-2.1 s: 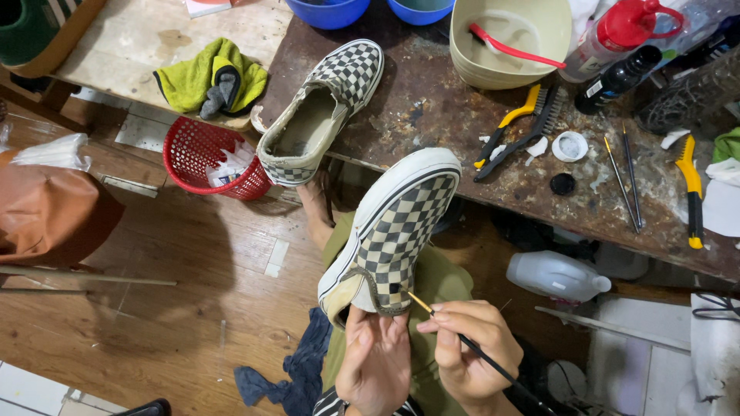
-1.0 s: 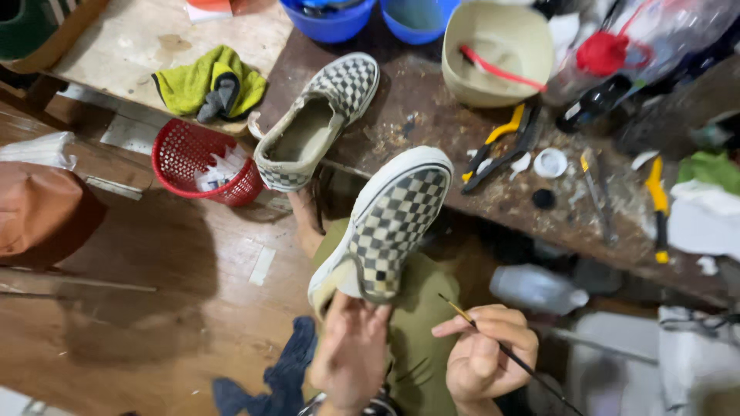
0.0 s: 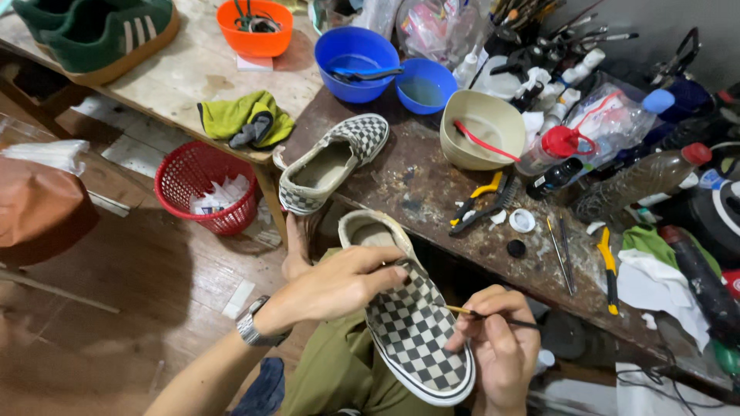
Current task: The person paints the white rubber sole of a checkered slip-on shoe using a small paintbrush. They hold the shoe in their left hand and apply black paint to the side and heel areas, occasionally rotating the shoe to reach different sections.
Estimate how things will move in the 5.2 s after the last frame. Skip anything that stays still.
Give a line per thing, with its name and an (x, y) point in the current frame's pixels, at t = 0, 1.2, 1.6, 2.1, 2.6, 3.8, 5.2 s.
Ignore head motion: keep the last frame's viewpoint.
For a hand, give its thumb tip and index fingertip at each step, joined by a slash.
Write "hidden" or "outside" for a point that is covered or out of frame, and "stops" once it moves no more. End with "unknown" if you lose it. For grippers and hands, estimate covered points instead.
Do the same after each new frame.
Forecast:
thin black paintbrush with gold ferrule: (499, 319) (520, 339) (512, 329) stops
left hand: (402, 272)/(409, 268) (404, 275)/(419, 247) stops
right hand: (493, 315)/(478, 314) (475, 322)/(459, 323) (469, 315)/(453, 319) stops

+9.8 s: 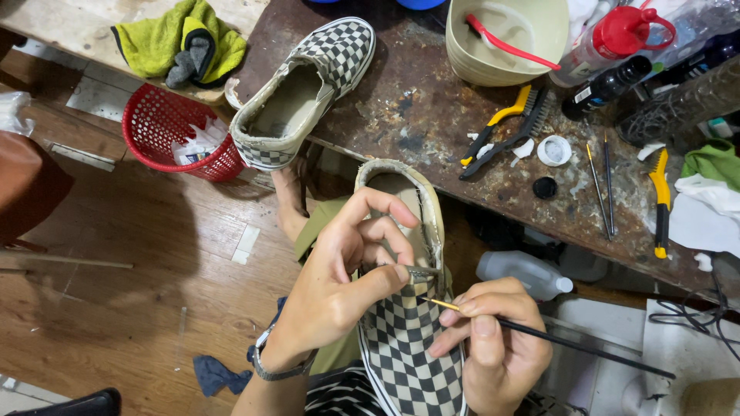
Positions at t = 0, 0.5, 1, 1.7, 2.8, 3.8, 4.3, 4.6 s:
black and cream checkered slip-on shoe: (405, 302) (404, 301) (404, 301) (404, 302) (406, 301) (415, 309) (386, 320) (377, 314)
thin black paintbrush with gold ferrule: (547, 336) (548, 335) (550, 334) (553, 337) (555, 336) (593, 343) (587, 375) (656, 382)
left hand: (408, 268)/(410, 228) (407, 268)/(408, 228) (406, 268)/(408, 229) (405, 270)/(407, 230) (408, 270)/(410, 230) (377, 277)/(377, 248) (313, 279)/(371, 286) (255, 296)/(363, 288)
right hand: (487, 312)/(463, 310) (489, 310)/(466, 308) (491, 308)/(466, 309) (490, 313)/(462, 316) (491, 312)/(468, 313) (546, 326)/(537, 326) (535, 334)/(519, 316) (615, 327)/(605, 300)

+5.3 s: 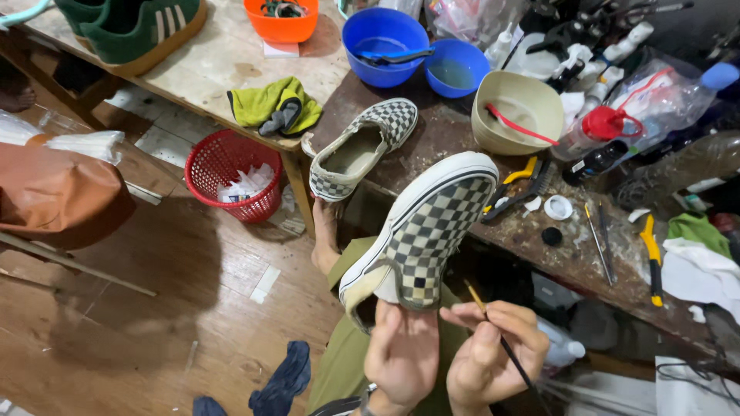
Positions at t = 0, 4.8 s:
black and cream checkered slip-on shoe: (416, 243) (401, 249)
thin black paintbrush with gold ferrule: (509, 350) (491, 365)
left hand: (392, 310)/(401, 269) outside/(382, 346)
right hand: (488, 323)/(497, 315) (484, 341)/(480, 336)

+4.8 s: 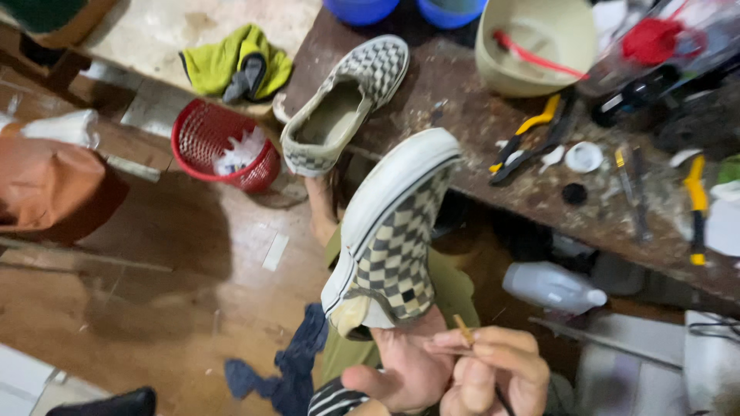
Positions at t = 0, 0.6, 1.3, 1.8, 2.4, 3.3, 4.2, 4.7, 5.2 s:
black and cream checkered slip-on shoe: (391, 237) (478, 228) (446, 262) (431, 256) (438, 232) (433, 233) stops
thin black paintbrush with gold ferrule: (495, 387) (563, 229) (535, 226) (531, 367) (531, 366) (518, 367) stops
left hand: outside/(373, 352) (396, 307)/(459, 255) (459, 179)/(504, 159) (418, 209)/(429, 158) (418, 199)/(422, 158) (410, 209)/(414, 166) (407, 209)/(410, 165) stops
right hand: (486, 358)/(483, 350) (555, 183)/(532, 162) (549, 185)/(514, 142) (526, 356)/(515, 337) (513, 348)/(497, 342) (499, 349)/(486, 342) (493, 342)/(484, 336) stops

